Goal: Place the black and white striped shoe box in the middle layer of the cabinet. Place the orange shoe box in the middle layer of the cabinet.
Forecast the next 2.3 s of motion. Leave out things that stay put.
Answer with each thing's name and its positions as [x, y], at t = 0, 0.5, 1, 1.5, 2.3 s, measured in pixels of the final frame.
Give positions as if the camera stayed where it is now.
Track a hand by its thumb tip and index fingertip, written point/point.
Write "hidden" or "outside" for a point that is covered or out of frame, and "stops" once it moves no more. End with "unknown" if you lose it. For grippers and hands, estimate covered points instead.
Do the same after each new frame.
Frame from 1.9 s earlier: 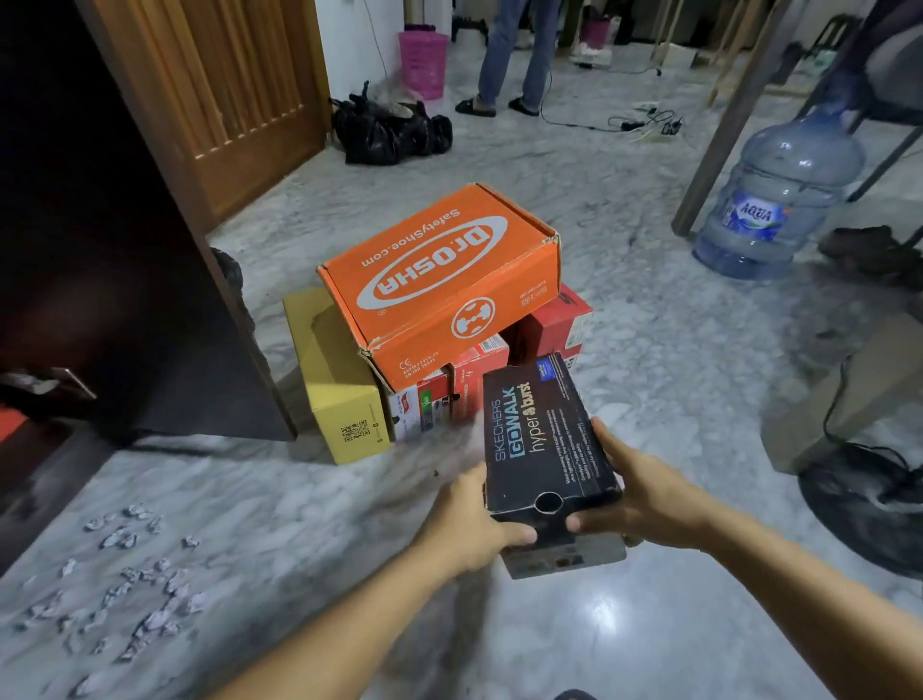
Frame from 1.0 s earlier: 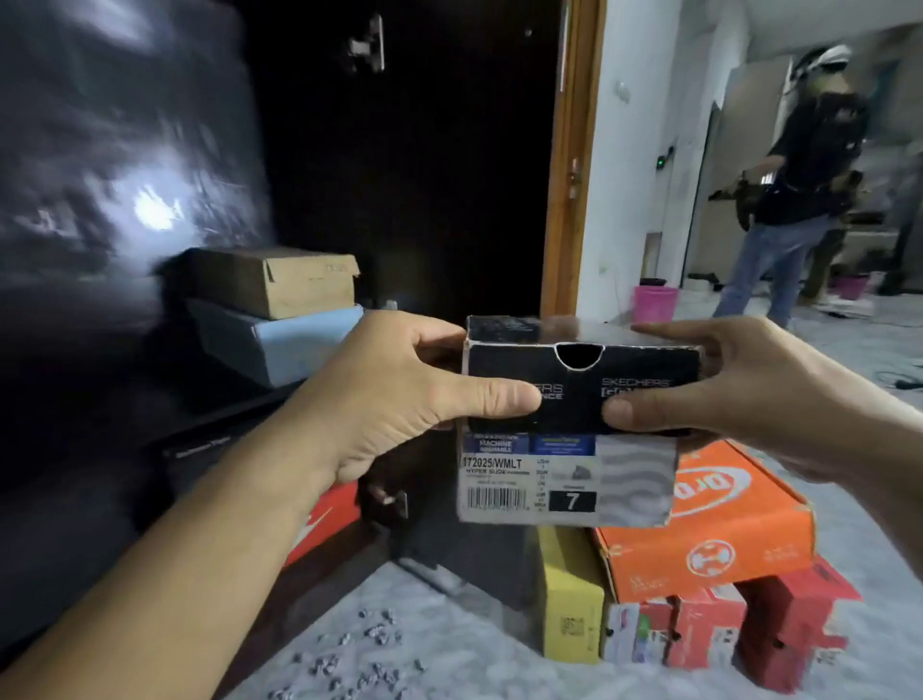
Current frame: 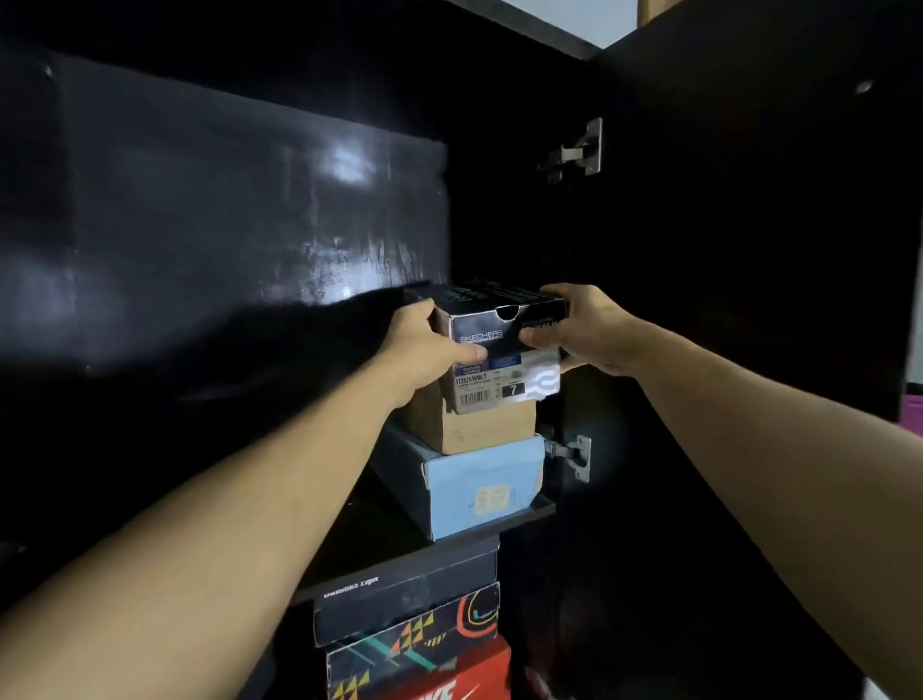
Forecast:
black and white striped shoe box: [493, 343] [480, 340] [477, 338] [445, 339] [445, 339]
left hand: [491, 356]/[462, 319] [465, 335]/[458, 282] [463, 334]/[475, 290] [530, 367]/[531, 345] outside
right hand: [522, 342]/[531, 302] [501, 329]/[499, 295] [500, 330]/[493, 291] [595, 385]/[587, 351] outside

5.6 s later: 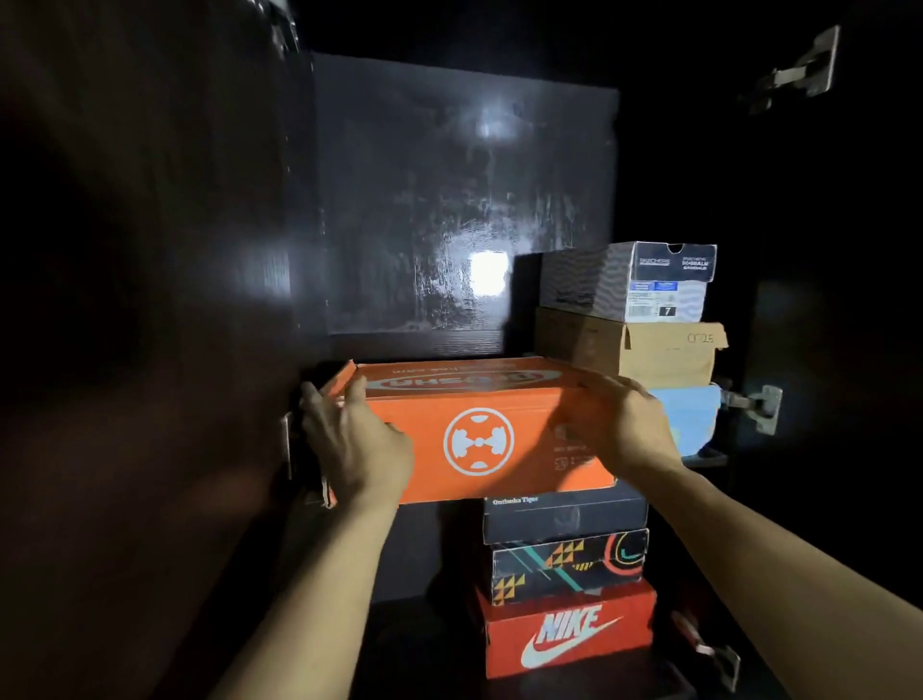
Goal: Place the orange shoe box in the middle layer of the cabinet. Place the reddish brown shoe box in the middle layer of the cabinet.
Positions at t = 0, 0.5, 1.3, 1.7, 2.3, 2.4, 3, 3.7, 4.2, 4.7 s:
orange Dr.OSHA shoe box: [473, 429] [455, 426] [429, 422] stops

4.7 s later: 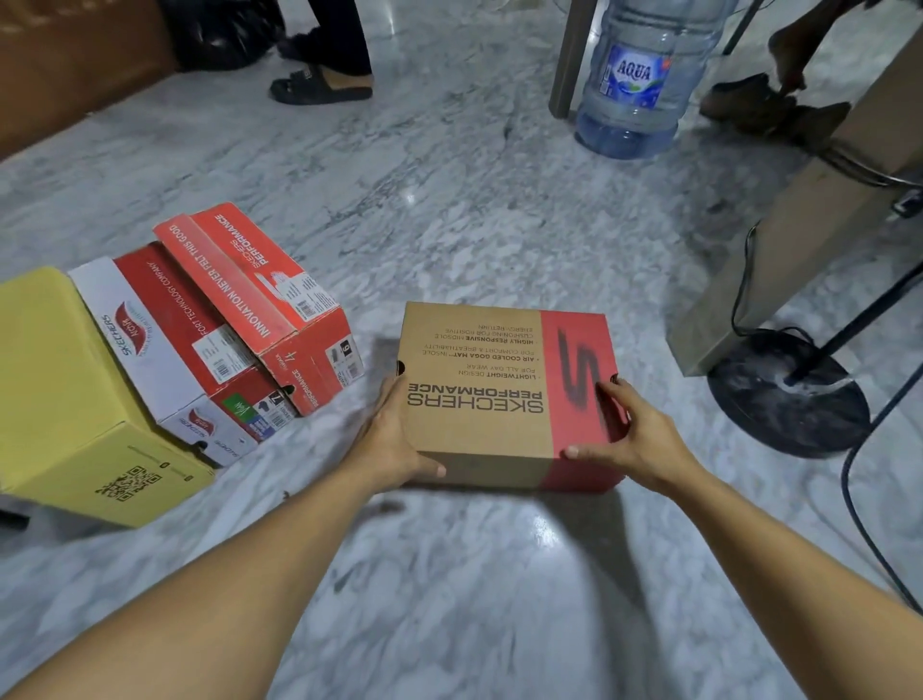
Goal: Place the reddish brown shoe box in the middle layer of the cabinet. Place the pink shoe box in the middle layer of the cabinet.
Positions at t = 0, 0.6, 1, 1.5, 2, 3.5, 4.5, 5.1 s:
brown and red Skechers shoe box: [508, 393] [482, 331] hidden hidden hidden hidden hidden hidden
left hand: [456, 479]/[427, 378] [374, 425]/[325, 291] unknown
right hand: [568, 455]/[598, 383] [600, 428]/[590, 281] unknown

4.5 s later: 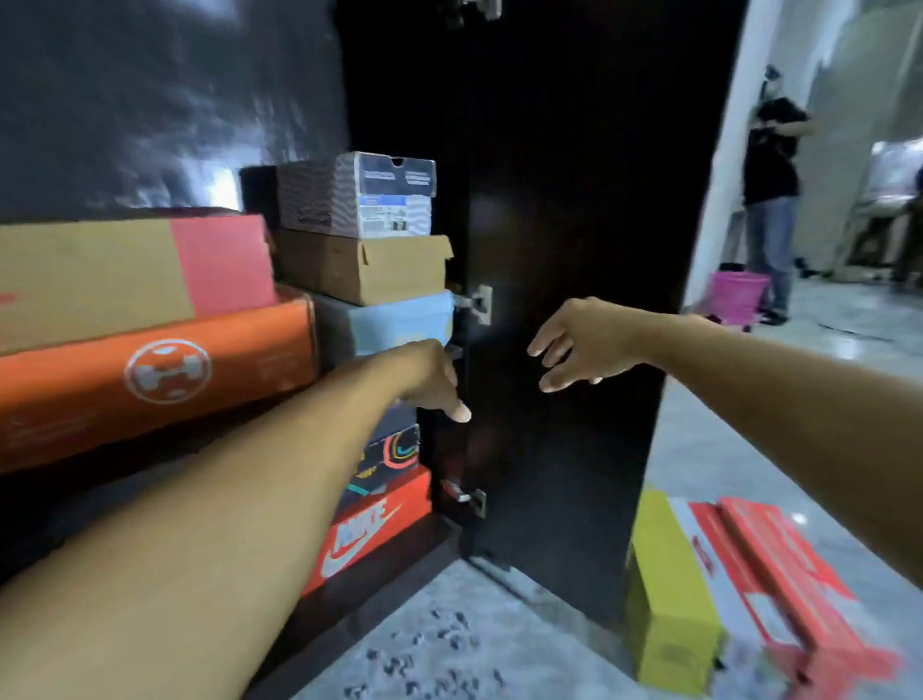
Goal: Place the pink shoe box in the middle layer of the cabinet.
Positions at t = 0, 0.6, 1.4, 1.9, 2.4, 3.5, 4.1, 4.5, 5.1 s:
pink GoWalk shoe box: [805, 592] [805, 592] [819, 589] outside outside outside outside [786, 553] [262, 237]
left hand: [469, 417]/[450, 402] [796, 639]/[758, 591] [776, 665]/[788, 625] [830, 671]/[810, 618] outside outside/[898, 651] [913, 615]/[824, 539] [672, 507]/[573, 413] [173, 196]/[84, 146]
right hand: [542, 389]/[530, 357] [883, 630]/[865, 593] [836, 659]/[835, 619] outside outside outside outside outside/[867, 449] [433, 284]/[408, 194]

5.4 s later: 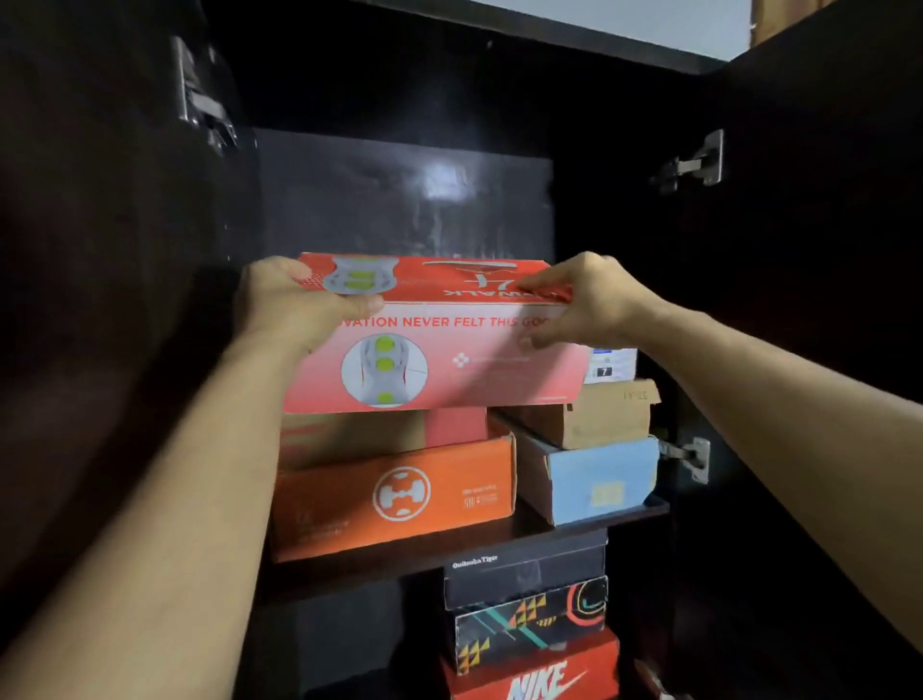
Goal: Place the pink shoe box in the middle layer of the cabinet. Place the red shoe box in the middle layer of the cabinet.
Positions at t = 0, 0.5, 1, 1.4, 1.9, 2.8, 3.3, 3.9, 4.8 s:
pink GoWalk shoe box: [436, 335] [394, 329] [373, 327] [379, 323] [356, 329] stops
left hand: [389, 301]/[326, 275] [338, 320]/[310, 280] [315, 358]/[313, 283] [355, 341]/[349, 297] [668, 527]/[635, 495] outside outside outside outside
right hand: [522, 349]/[520, 287] [445, 316]/[444, 283] [443, 340]/[428, 277] [468, 342]/[453, 288] [740, 501]/[722, 462] outside outside unknown

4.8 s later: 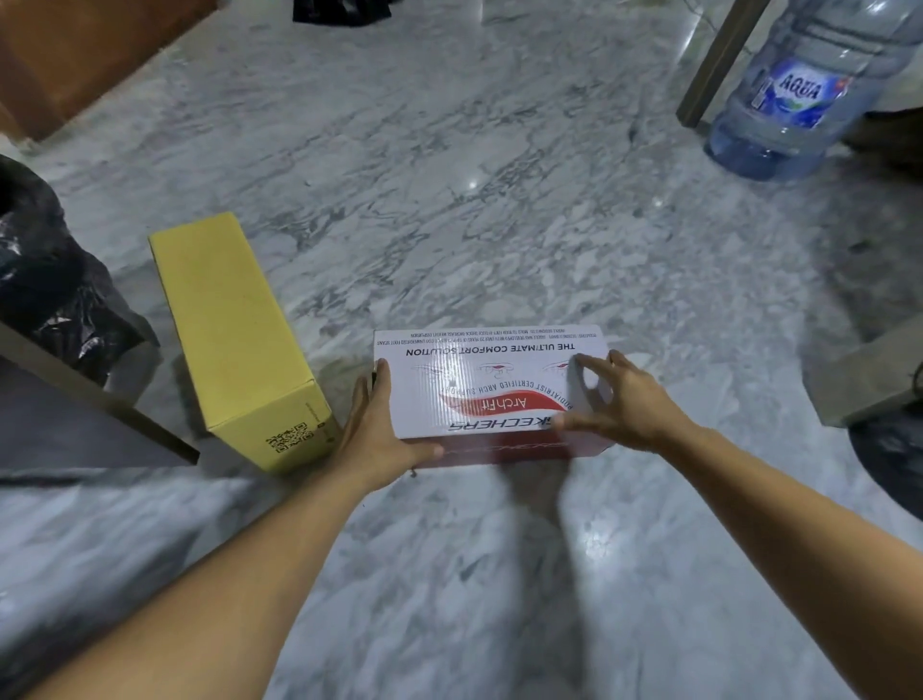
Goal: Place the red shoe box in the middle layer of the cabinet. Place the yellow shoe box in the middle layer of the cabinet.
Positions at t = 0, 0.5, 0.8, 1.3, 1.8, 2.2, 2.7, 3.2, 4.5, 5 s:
red and white Skechers shoe box: [493, 393] [526, 357] [539, 330] hidden hidden hidden hidden hidden hidden hidden
left hand: [444, 447]/[379, 356] [437, 414]/[354, 301] [354, 418]/[137, 150] unknown
right hand: [551, 421]/[572, 366] [626, 408]/[633, 318] [750, 396]/[763, 219] unknown

